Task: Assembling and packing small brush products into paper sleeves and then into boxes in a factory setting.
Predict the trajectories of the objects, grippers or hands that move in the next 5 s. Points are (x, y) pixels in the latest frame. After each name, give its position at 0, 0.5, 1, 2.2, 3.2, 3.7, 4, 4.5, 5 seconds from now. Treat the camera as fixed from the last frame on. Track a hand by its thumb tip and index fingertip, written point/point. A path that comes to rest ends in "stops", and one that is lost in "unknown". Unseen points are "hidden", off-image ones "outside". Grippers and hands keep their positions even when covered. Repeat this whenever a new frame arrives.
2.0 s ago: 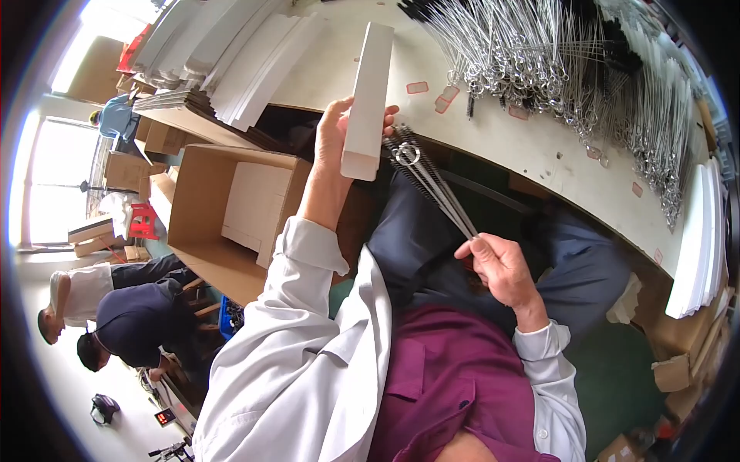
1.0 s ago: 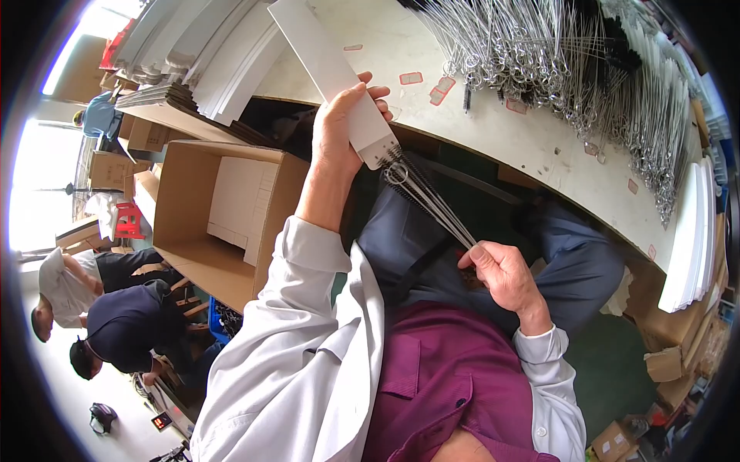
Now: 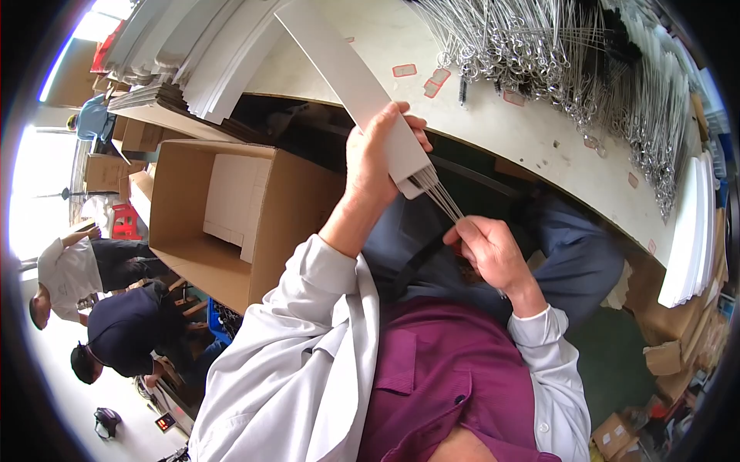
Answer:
long narrow white paper box: (355, 87) (340, 104) (387, 133) (414, 234) (416, 238) (410, 245) (406, 247) (414, 245) (414, 248)
left hand: (391, 108)/(404, 107) (371, 109)/(393, 111) (428, 149)/(448, 148) (447, 241)/(451, 202) (451, 249)/(451, 206) (444, 253)/(454, 214) (441, 253)/(453, 215) stops
right hand: (459, 220)/(452, 245) (462, 219)/(462, 203) (470, 183)/(461, 189) (493, 214)/(494, 198) (486, 235)/(482, 220) (483, 228)/(486, 226) (479, 228)/(481, 228) (495, 220)/(495, 219) (500, 220)/(505, 221)

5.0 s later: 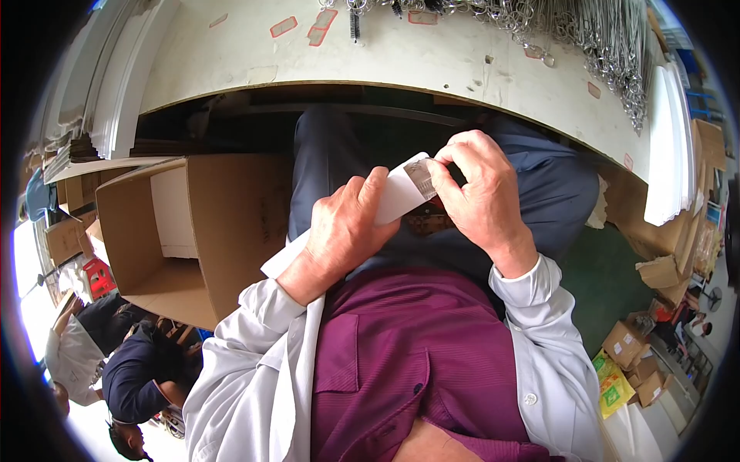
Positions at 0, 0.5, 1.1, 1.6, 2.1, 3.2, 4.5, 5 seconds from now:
left hand: (390, 213)/(386, 173) (390, 211)/(384, 172) (392, 209)/(384, 171) (393, 213)/(383, 173) (392, 217)/(384, 177) (395, 216)/(387, 174) (405, 213)/(398, 176) (405, 209)/(387, 167)
right hand: (440, 161)/(446, 162) (431, 168)/(435, 172) (429, 175)/(428, 165) (429, 184)/(419, 165) (428, 187)/(423, 174) (421, 180)/(423, 169) (409, 193)/(407, 176) (395, 188)/(396, 185)

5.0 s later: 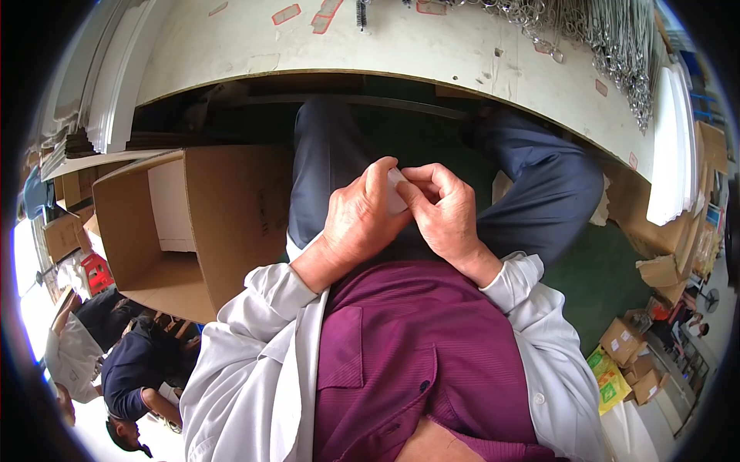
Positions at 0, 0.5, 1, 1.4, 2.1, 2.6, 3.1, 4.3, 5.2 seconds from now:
long narrow white paper box: (350, 216) (353, 214) (351, 216) (354, 212) (360, 207) (286, 194) (245, 192) (132, 79) (132, 79)
left hand: (409, 202)/(392, 159) (402, 209)/(390, 172) (405, 205)/(389, 168) (397, 201)/(381, 162) (394, 214)/(374, 172) (301, 216)/(292, 200) (254, 196)/(255, 186) (203, 41)/(195, 39) (222, 29)/(208, 32)
right hand: (400, 181)/(401, 177) (410, 176)/(411, 182) (406, 178)/(409, 182) (387, 198)/(394, 160) (422, 167)/(419, 140) (467, 59)/(482, 36) (454, 71)/(476, 35) (461, 73)/(479, 37) (475, 84)/(492, 47)

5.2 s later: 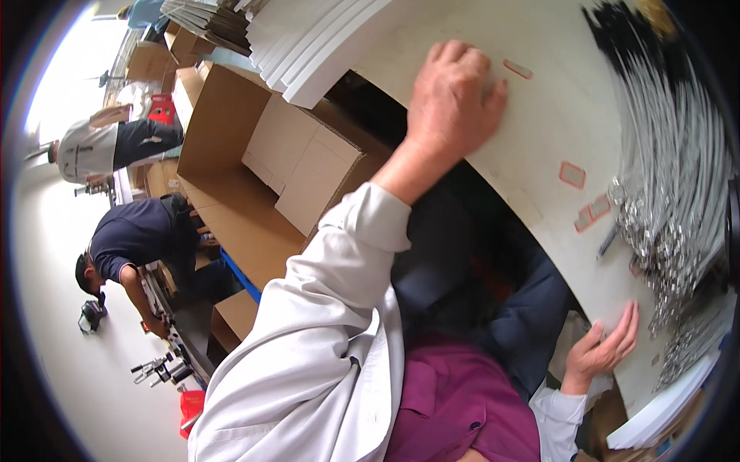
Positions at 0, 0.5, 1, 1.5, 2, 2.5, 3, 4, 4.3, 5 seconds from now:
long narrow white paper box: (353, 49) (353, 49) (353, 49) (353, 49) (384, 27) (366, 53) (347, 102) (227, 171) (240, 183) (265, 206)
left hand: (498, 81)/(481, 66) (503, 100)/(494, 89) (513, 115)/(508, 104) (486, 123)/(478, 112) (349, 115)/(322, 110) (373, 144)/(350, 134) (347, 173)/(357, 167) (255, 253)/(270, 236) (259, 272)/(270, 258) (281, 201)/(287, 201)
right hand: (602, 321)/(632, 302) (601, 328)/(630, 308) (538, 246)/(575, 205) (528, 251)/(567, 202) (505, 200)/(526, 144) (515, 174)/(536, 117) (521, 172)/(534, 116) (452, 159)/(466, 157) (268, 217)/(287, 206) (289, 239)/(303, 232)

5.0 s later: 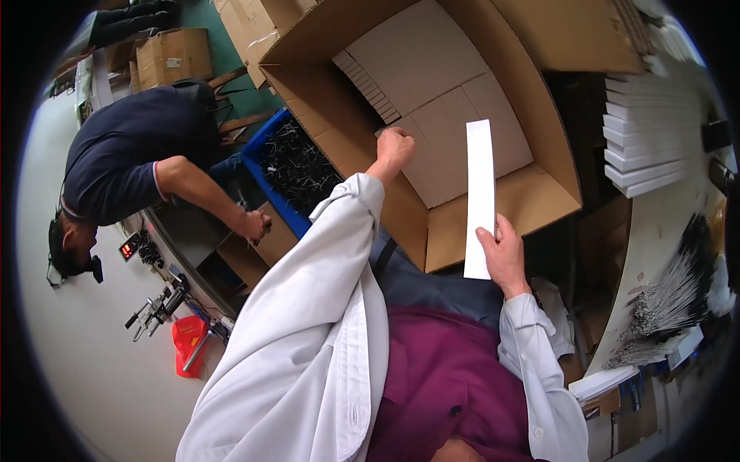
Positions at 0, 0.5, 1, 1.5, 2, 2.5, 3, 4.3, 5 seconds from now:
long narrow white paper box: (480, 196) (451, 182) (443, 180) (443, 177) (440, 175) (431, 168) (424, 155) (417, 149) (412, 146)
left hand: (407, 141)/(408, 139) (397, 135)/(393, 130) (397, 135)/(393, 127) (395, 133)/(390, 124) (398, 132)/(393, 128) (387, 134)/(383, 126) (392, 127)/(391, 128) (389, 123)/(389, 126) (387, 121)/(387, 123)
right hand: (479, 228)/(482, 218) (455, 216)/(459, 206) (447, 212)/(451, 203) (447, 209)/(450, 201) (445, 208)/(448, 200) (436, 200)/(438, 192) (437, 180)/(446, 164) (425, 163)/(431, 149) (422, 149)/(425, 139)

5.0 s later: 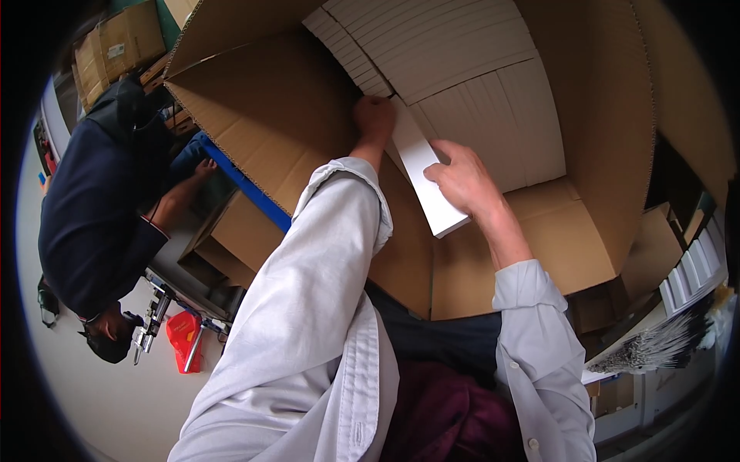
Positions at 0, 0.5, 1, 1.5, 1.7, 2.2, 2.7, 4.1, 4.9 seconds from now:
long narrow white paper box: (424, 166) (435, 159) (425, 157) (399, 149) (391, 144) (361, 133) (377, 112) (381, 96) (377, 88)
left hand: (383, 98)/(382, 99) (385, 98)/(379, 100) (379, 99)/(375, 99) (379, 93)/(378, 100) (390, 90)/(390, 100) (388, 89)/(375, 119) (376, 107)/(363, 117) (390, 87)/(372, 85) (385, 78)/(366, 82)
right hand: (436, 168)/(438, 143) (443, 159)/(442, 139) (427, 150)/(432, 131) (403, 142)/(401, 139) (395, 126)/(395, 130) (376, 101)/(378, 114) (384, 98)/(359, 108) (421, 105)/(408, 114) (436, 105)/(424, 120)

